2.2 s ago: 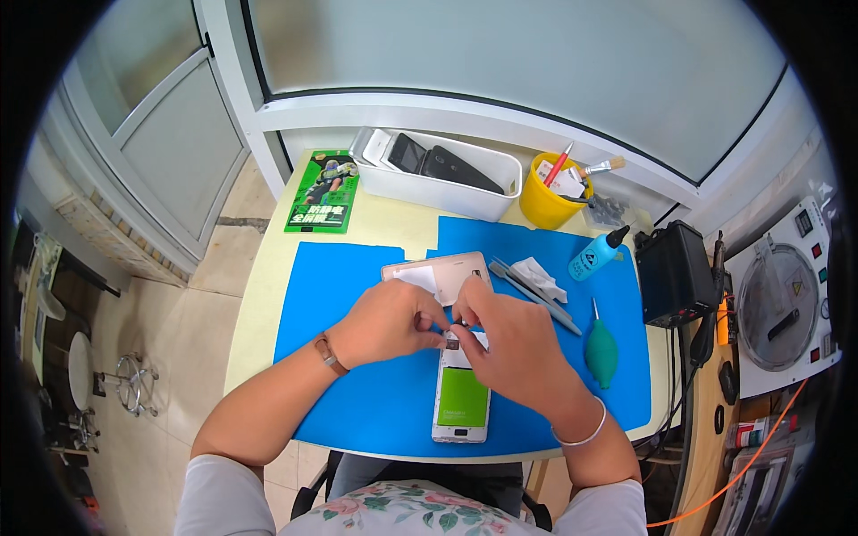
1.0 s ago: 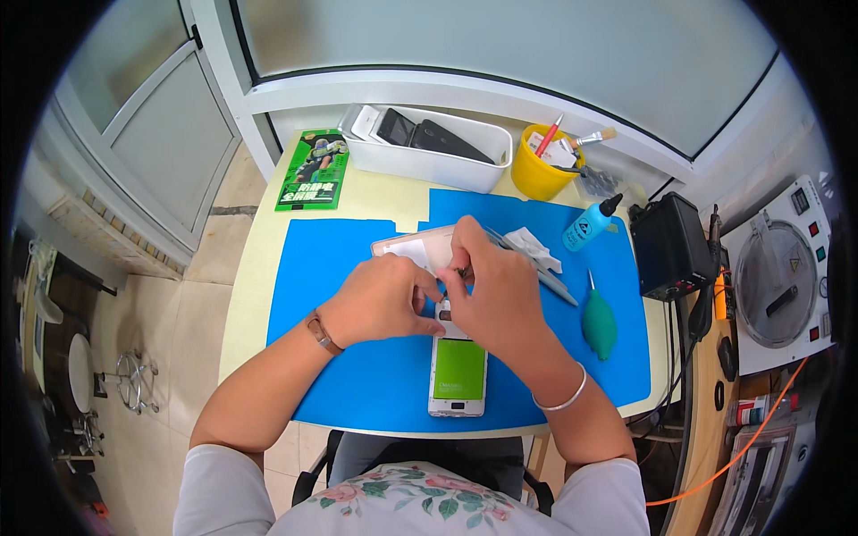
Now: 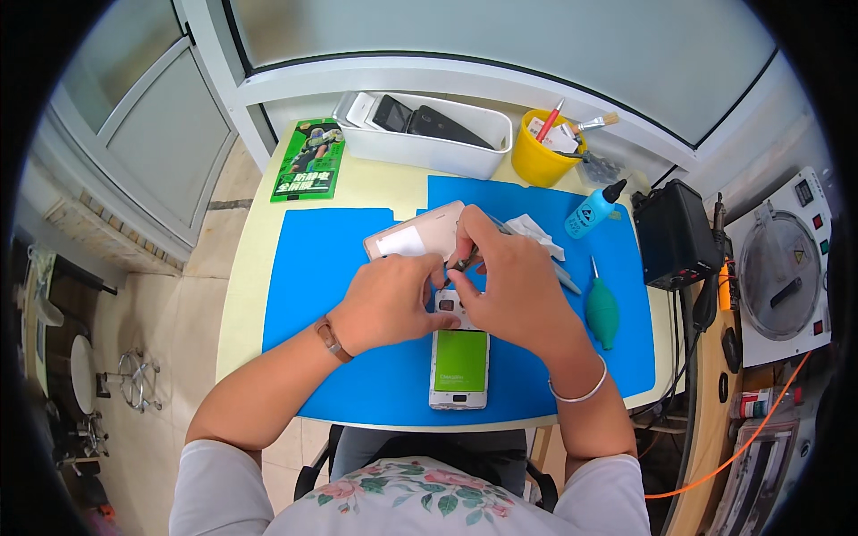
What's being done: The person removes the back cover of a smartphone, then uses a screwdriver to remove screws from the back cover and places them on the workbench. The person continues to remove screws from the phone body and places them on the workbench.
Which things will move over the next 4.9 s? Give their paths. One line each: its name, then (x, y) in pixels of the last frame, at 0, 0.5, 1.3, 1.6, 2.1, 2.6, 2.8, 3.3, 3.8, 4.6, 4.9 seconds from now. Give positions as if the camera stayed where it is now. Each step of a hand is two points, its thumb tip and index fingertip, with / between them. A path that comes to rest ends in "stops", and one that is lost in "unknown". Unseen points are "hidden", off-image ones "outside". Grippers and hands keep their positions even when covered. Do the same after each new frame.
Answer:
silver precision screwdriver with red cap: (466, 263) (469, 255) (496, 247) (476, 238) (481, 238) (481, 239) (480, 238) (505, 228) (501, 232) (504, 233) (508, 229)
left hand: (451, 327)/(430, 292) (445, 326)/(429, 295) (411, 280)/(400, 250) (392, 287)/(393, 248) (385, 278)/(393, 245) (391, 264)/(394, 245) (395, 254)/(393, 247) (421, 263)/(434, 244) (438, 270)/(447, 250) stops
right hand: (450, 276)/(467, 253) (440, 268)/(471, 247) (460, 251)/(508, 231) (454, 238)/(494, 224) (465, 240)/(496, 224) (463, 241)/(494, 224) (463, 241)/(494, 224) (491, 219)/(529, 214) (493, 218)/(527, 215) (496, 216)/(533, 214) (500, 214)/(540, 211)

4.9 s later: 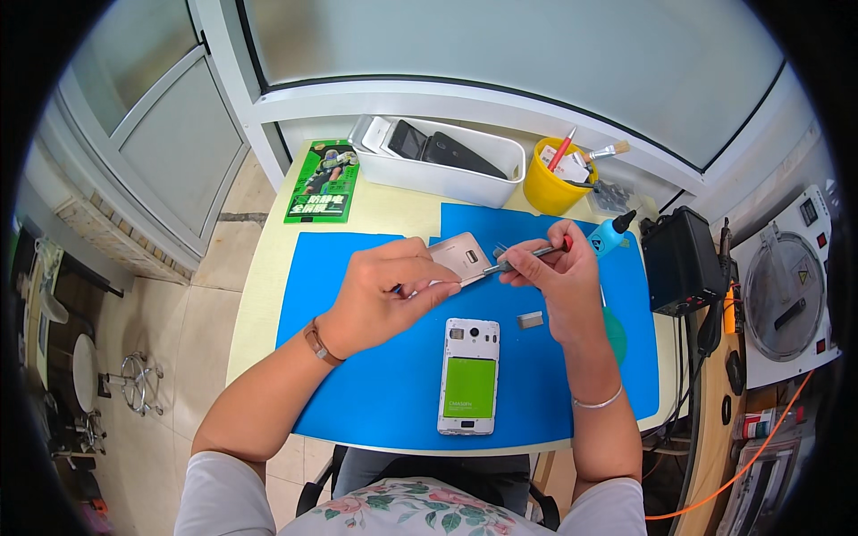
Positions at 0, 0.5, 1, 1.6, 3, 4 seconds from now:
silver precision screwdriver with red cap: (520, 260) (539, 274) (540, 296) (543, 291) (538, 303) (544, 292)
right hand: (512, 245)/(552, 243) (509, 276)/(576, 269) (500, 303)/(577, 301) (503, 299)/(578, 294) (497, 308)/(568, 310) (511, 290)/(577, 294)

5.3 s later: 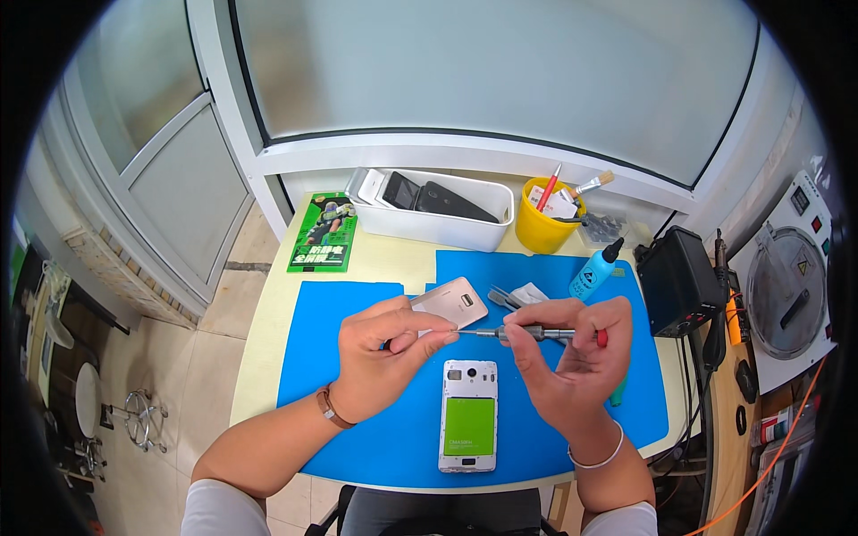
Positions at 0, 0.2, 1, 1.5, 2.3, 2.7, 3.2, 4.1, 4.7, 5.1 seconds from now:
silver precision screwdriver with red cap: (535, 334) (535, 333) (540, 328) (493, 345) (482, 351) (474, 363) stops
left hand: (452, 341)/(449, 326) (450, 340)/(449, 326) (455, 347)/(454, 325) (440, 354)/(441, 345) (445, 367)/(444, 359) (444, 367)/(444, 362) (445, 368)/(446, 363) (451, 377)/(459, 366) stops
right hand: (502, 339)/(567, 333) (501, 338)/(565, 333) (510, 329)/(572, 328) (464, 356)/(506, 335) (458, 362)/(488, 342) (450, 379)/(477, 360) (449, 382)/(474, 362) (453, 381)/(481, 364) (450, 385)/(473, 369) (446, 372)/(472, 358)

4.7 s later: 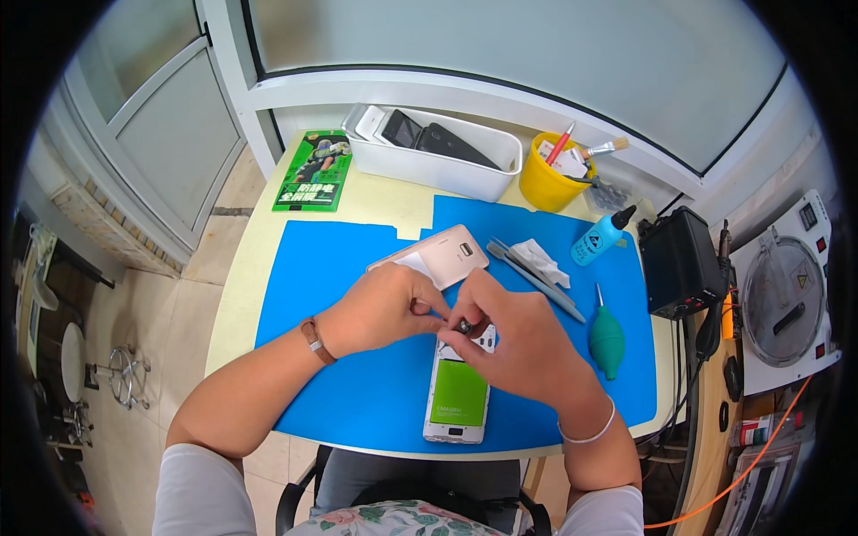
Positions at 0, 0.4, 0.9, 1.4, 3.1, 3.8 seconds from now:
silver precision screwdriver with red cap: (465, 326) (467, 325) (456, 332) (465, 324) (478, 325) (504, 282)
left hand: (439, 333)/(443, 322) (439, 328)/(446, 320) (435, 325)/(445, 318) (395, 230)/(393, 222) (432, 349)/(445, 329) (438, 357)/(441, 332)
right hand: (443, 341)/(470, 326) (439, 327)/(469, 313) (432, 343)/(466, 322) (436, 341)/(474, 316) (449, 340)/(482, 322) (469, 282)/(516, 273)

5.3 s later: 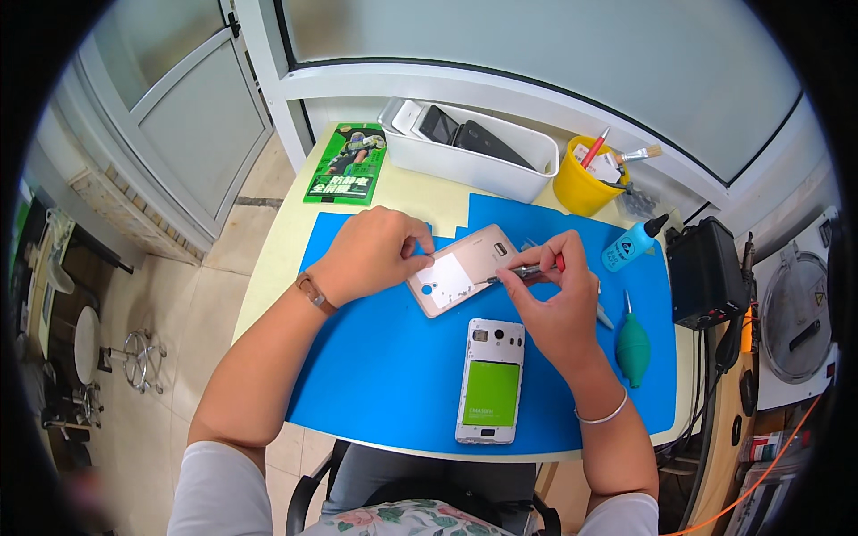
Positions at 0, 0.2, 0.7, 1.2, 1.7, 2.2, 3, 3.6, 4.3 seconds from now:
silver precision screwdriver with red cap: (523, 271) (520, 272) (534, 265) (542, 257) (547, 254) (549, 256) (546, 262) (552, 261) (565, 260)
left hand: (424, 267)/(425, 255) (424, 266)/(425, 255) (438, 258)/(442, 245) (472, 286)/(475, 270) (466, 284)/(471, 274) (465, 284)/(471, 269) (474, 278)/(474, 272) (476, 270)/(477, 275) (471, 252)/(474, 261)
right hand: (499, 272)/(539, 263) (496, 273)/(536, 262) (510, 263)/(553, 256) (528, 249)/(571, 248) (538, 243)/(578, 245) (531, 248)/(577, 247) (522, 256)/(572, 255) (526, 255)/(576, 253) (539, 254)/(595, 255)

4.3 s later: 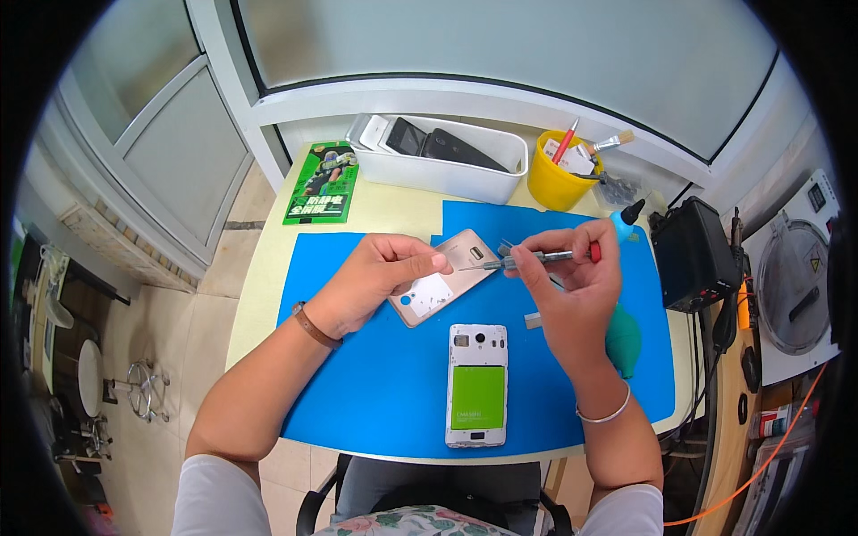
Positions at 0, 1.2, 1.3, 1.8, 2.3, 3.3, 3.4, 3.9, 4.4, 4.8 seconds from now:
silver precision screwdriver with red cap: (536, 259) (539, 297) (538, 296) stops
left hand: (444, 260)/(449, 268) (443, 272)/(451, 281) (442, 273)/(452, 280) (445, 275)/(453, 281) (445, 276)/(456, 279) stops
right hand: (510, 255)/(567, 250) (495, 300)/(569, 304) (494, 300)/(567, 303) (491, 296)/(561, 299) stops

